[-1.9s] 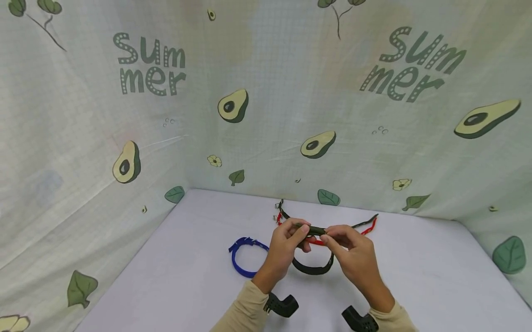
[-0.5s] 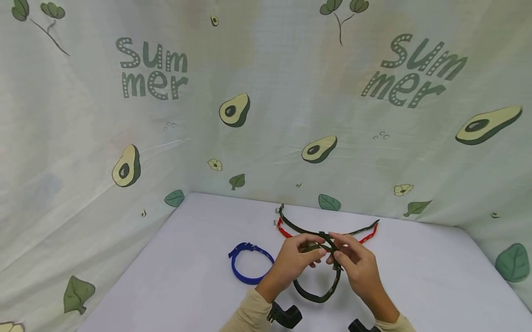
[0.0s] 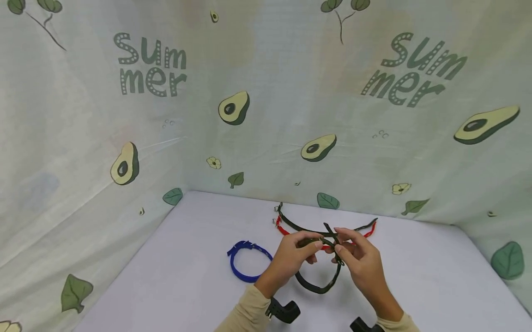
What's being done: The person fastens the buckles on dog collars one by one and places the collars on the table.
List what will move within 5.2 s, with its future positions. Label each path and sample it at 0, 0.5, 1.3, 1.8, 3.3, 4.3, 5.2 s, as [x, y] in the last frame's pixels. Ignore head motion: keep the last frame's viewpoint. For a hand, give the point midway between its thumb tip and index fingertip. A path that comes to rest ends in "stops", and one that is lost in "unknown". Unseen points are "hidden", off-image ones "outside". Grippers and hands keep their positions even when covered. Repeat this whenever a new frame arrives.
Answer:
left hand: [326, 244] [326, 243] [325, 241] [328, 244] [331, 247] [326, 245] [315, 241]
right hand: [340, 241] [344, 236] [343, 240] [341, 242] [341, 251] [330, 249] [329, 245]

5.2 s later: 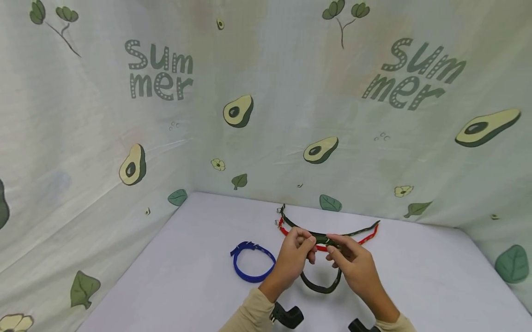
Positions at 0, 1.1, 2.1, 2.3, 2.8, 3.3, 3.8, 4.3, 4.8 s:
dark green dog collar: [321, 264] [321, 266] [314, 267] [313, 268] [303, 269] [300, 269] [298, 269] stops
left hand: [316, 241] [309, 244] [302, 253] [300, 254] [291, 257] [288, 256] [287, 256] [284, 258] [283, 260]
right hand: [330, 245] [331, 248] [327, 254] [325, 258] [316, 259] [314, 260] [313, 262] [311, 265] [312, 267]

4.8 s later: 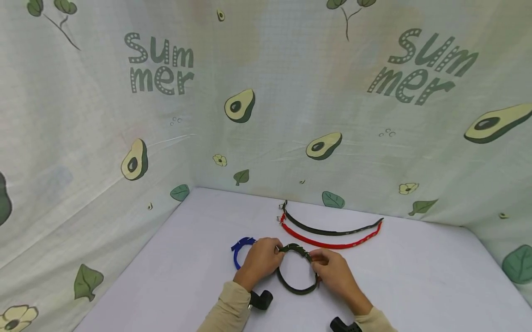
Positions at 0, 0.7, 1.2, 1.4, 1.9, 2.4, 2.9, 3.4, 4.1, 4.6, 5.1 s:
left hand: [285, 257] [283, 259] [281, 252] [281, 248] [291, 242] [292, 239] [292, 236] [296, 233] stops
right hand: [314, 265] [313, 267] [313, 266] [320, 260] [347, 251] [368, 242] [370, 241] [369, 241] [372, 244] stops

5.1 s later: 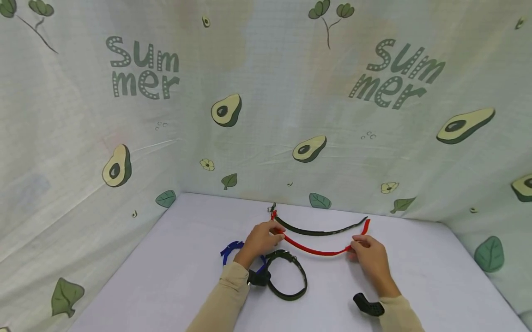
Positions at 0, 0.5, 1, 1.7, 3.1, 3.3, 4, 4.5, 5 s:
red dog collar: [321, 251] [321, 255] [320, 257] [318, 267] [318, 273] stops
left hand: [286, 237] [290, 238] [292, 229] [295, 233] [302, 229] [305, 231] [312, 236] [315, 236] [318, 237]
right hand: [357, 244] [358, 242] [359, 237] [346, 241] [330, 246] [329, 246] [327, 246] stops

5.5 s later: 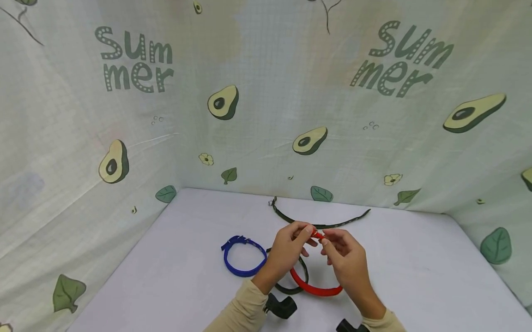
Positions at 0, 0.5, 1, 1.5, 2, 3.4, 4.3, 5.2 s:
left hand: [317, 231] [319, 231] [313, 226] [308, 224] [303, 220] [330, 240] [327, 239] [324, 236]
right hand: [326, 238] [320, 241] [323, 244] [323, 245] [324, 245] [337, 232] [355, 223] [340, 234]

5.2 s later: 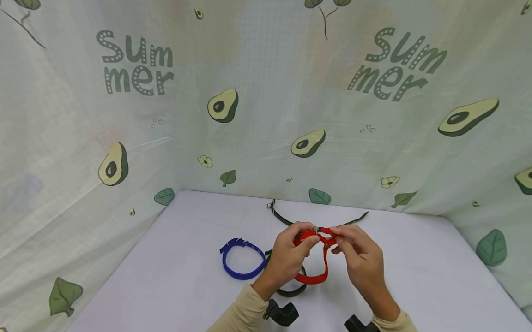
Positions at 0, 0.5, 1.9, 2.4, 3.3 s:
red dog collar: [312, 257] [312, 257] [324, 256] stops
left hand: [322, 237] [322, 236] [309, 228] [308, 229] [319, 234]
right hand: [338, 235] [331, 238] stops

